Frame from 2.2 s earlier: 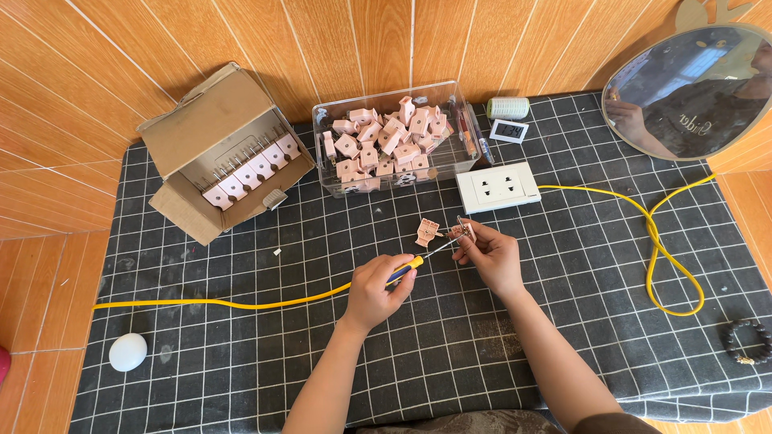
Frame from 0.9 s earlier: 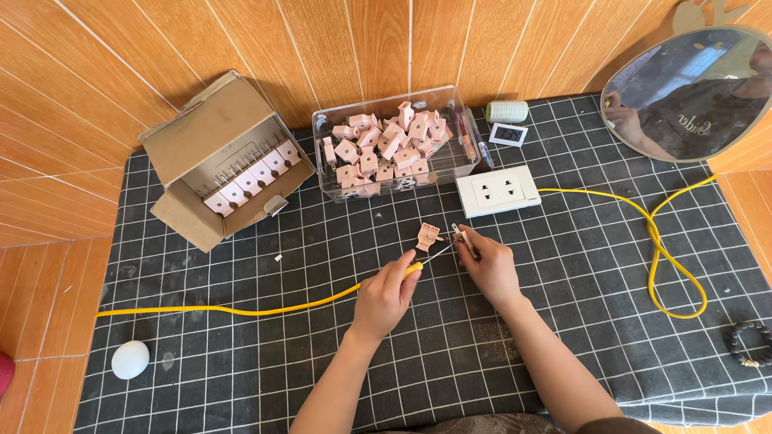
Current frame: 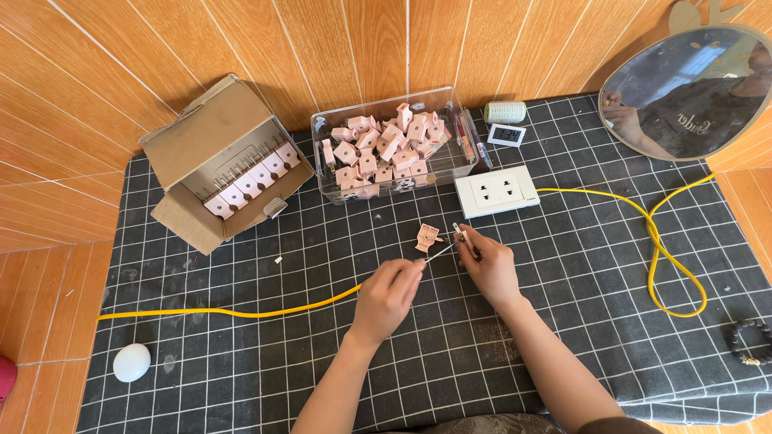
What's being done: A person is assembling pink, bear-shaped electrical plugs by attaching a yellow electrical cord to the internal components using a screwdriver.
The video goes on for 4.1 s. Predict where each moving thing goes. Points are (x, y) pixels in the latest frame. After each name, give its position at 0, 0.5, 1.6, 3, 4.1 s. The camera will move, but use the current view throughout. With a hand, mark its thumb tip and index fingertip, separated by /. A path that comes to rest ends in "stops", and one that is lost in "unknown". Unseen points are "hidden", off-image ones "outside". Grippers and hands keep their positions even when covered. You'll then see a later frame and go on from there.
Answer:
yellow-handled screwdriver: (422, 263) (422, 264) (386, 260) (406, 309) (408, 306)
pink plug body with metal prongs: (464, 239) (462, 240) (463, 242) (443, 288) (442, 288)
left hand: (415, 275)/(422, 261) (415, 274)/(423, 263) (393, 259)/(387, 246) (427, 284)/(431, 284) (423, 281)/(429, 279)
right hand: (461, 244)/(461, 228) (459, 246)/(459, 229) (463, 232)/(449, 238) (438, 289)/(426, 289) (437, 296)/(430, 295)

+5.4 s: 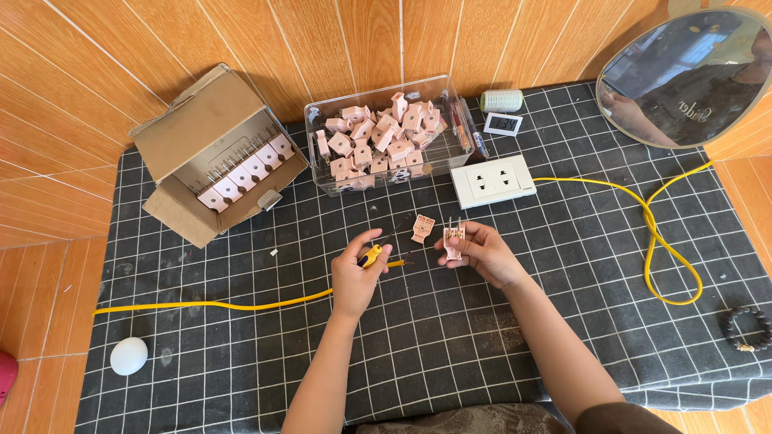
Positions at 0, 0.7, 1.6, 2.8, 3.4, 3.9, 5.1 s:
yellow-handled screwdriver: (375, 252) (387, 238) (399, 250) (413, 250) (412, 250) (407, 253) (369, 234)
pink plug body with metal prongs: (454, 241) (462, 228) (460, 228) (458, 227) (457, 228) (454, 229) (442, 243)
left hand: (387, 250)/(382, 234) (386, 247)/(383, 237) (401, 256)/(400, 245) (404, 260)/(411, 254) (408, 259)/(412, 248) (401, 257)/(405, 243) (363, 239)/(367, 231)
right hand: (448, 239)/(446, 241) (459, 223)/(462, 228) (454, 230)/(457, 228) (451, 231)/(457, 228) (452, 233)/(457, 230) (450, 235)/(455, 231) (433, 247)/(437, 242)

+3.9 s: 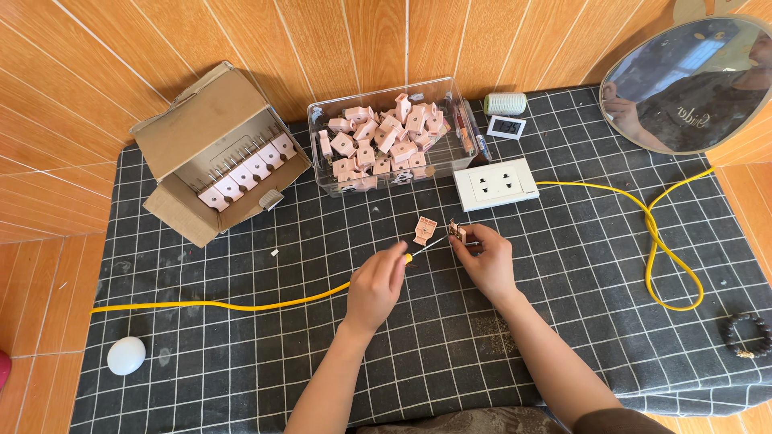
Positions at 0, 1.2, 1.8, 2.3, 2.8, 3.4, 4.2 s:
yellow-handled screwdriver: (410, 257) (372, 237) (363, 237) (371, 239) (364, 244) stops
pink plug body with metal prongs: (457, 233) (446, 247) (445, 260) (449, 269) (473, 230) (473, 229) (453, 265)
pink plug cover: (425, 230) (425, 230) (431, 240) (429, 262) stops
left hand: (404, 261)/(409, 247) (366, 242)/(370, 234) (361, 242)/(363, 232) (373, 244)/(376, 236) (431, 271)/(432, 268) (435, 271)/(431, 269) (422, 265)/(423, 268)
right hand: (453, 238)/(458, 235) (437, 251)/(440, 246) (435, 266)/(441, 262) (441, 275)/(445, 277) (466, 230)/(460, 234) (467, 226)/(462, 231) (450, 259)/(431, 259)

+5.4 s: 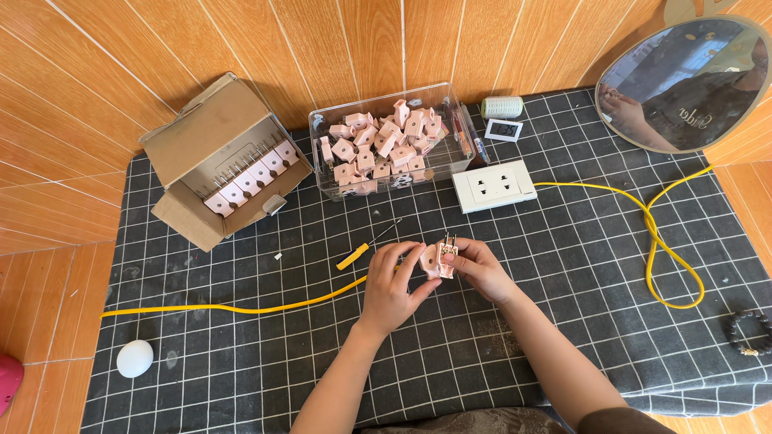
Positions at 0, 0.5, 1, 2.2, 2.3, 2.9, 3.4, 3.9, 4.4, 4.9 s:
pink plug body with metal prongs: (446, 258) (449, 255) (447, 246) (436, 263) (436, 262) (427, 277) (407, 279) (410, 281) (425, 292) (423, 290)
pink plug cover: (429, 260) (426, 260) (422, 257) (432, 263) (432, 262) (426, 277) (407, 279) (410, 281) (425, 292) (423, 290)
left hand: (438, 278)/(426, 245) (432, 276)/(418, 247) (429, 273)/(415, 242) (432, 281)/(430, 254) (434, 282)/(430, 254) (433, 282)/(414, 287) (405, 269)/(395, 294) (411, 270)/(399, 296) (428, 281)/(411, 303) (424, 279)/(411, 302)
right hand: (443, 252)/(434, 253) (445, 250)/(437, 254) (444, 246)/(435, 242) (430, 271)/(422, 257) (429, 271)/(421, 258) (427, 293)/(429, 274) (475, 258)/(471, 249) (463, 257)/(462, 254) (426, 281)/(425, 287) (429, 280)/(421, 287)

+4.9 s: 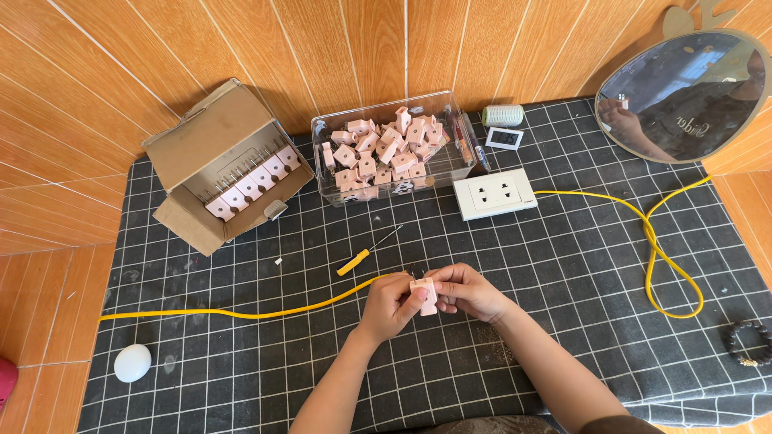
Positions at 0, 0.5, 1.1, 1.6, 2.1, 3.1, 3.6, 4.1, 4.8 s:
yellow-handled screwdriver: (367, 252) (367, 252) (368, 245) (408, 265) (411, 268) stops
pink plug body with metal prongs: (425, 295) (425, 280) (469, 233) (466, 235) stops
pink plug cover: (425, 295) (424, 280) (469, 233) (464, 235) stops
left hand: (426, 284)/(412, 308) (414, 273)/(406, 293) (360, 253)/(363, 241) (408, 274)/(408, 263) (412, 276)/(413, 266) (407, 268)/(411, 261) (404, 268)/(406, 253) stops
right hand: (430, 285)/(422, 292) (427, 288)/(420, 278) (469, 239)/(465, 232) (463, 242)/(464, 236) (457, 245)/(463, 238) (454, 249)/(467, 237) stops

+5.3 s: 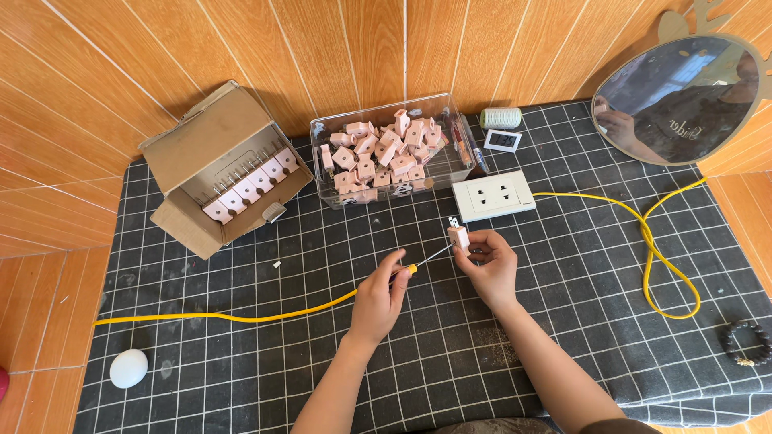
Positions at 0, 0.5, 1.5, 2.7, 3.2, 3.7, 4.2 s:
yellow-handled screwdriver: (414, 268) (416, 265) (416, 268) (423, 281) (420, 271) (363, 252) (364, 256)
pink plug body with metal prongs: (460, 236) (460, 238) (462, 242) (466, 240) (459, 241) (463, 234) (441, 253)
pink plug cover: (457, 237) (458, 239) (460, 243) (464, 241) (458, 242) (462, 235) (441, 253)
left hand: (405, 273)/(407, 257) (410, 273)/(416, 261) (408, 278)/(418, 263) (418, 280)/(435, 272) (417, 286)/(428, 264) (363, 259)/(365, 249) (375, 260)/(375, 247)
right hand: (455, 251)/(467, 240) (454, 251)/(467, 239) (456, 254)/(470, 243) (460, 252)/(472, 238) (456, 255)/(465, 240) (457, 248)/(464, 233) (436, 267)/(443, 252)

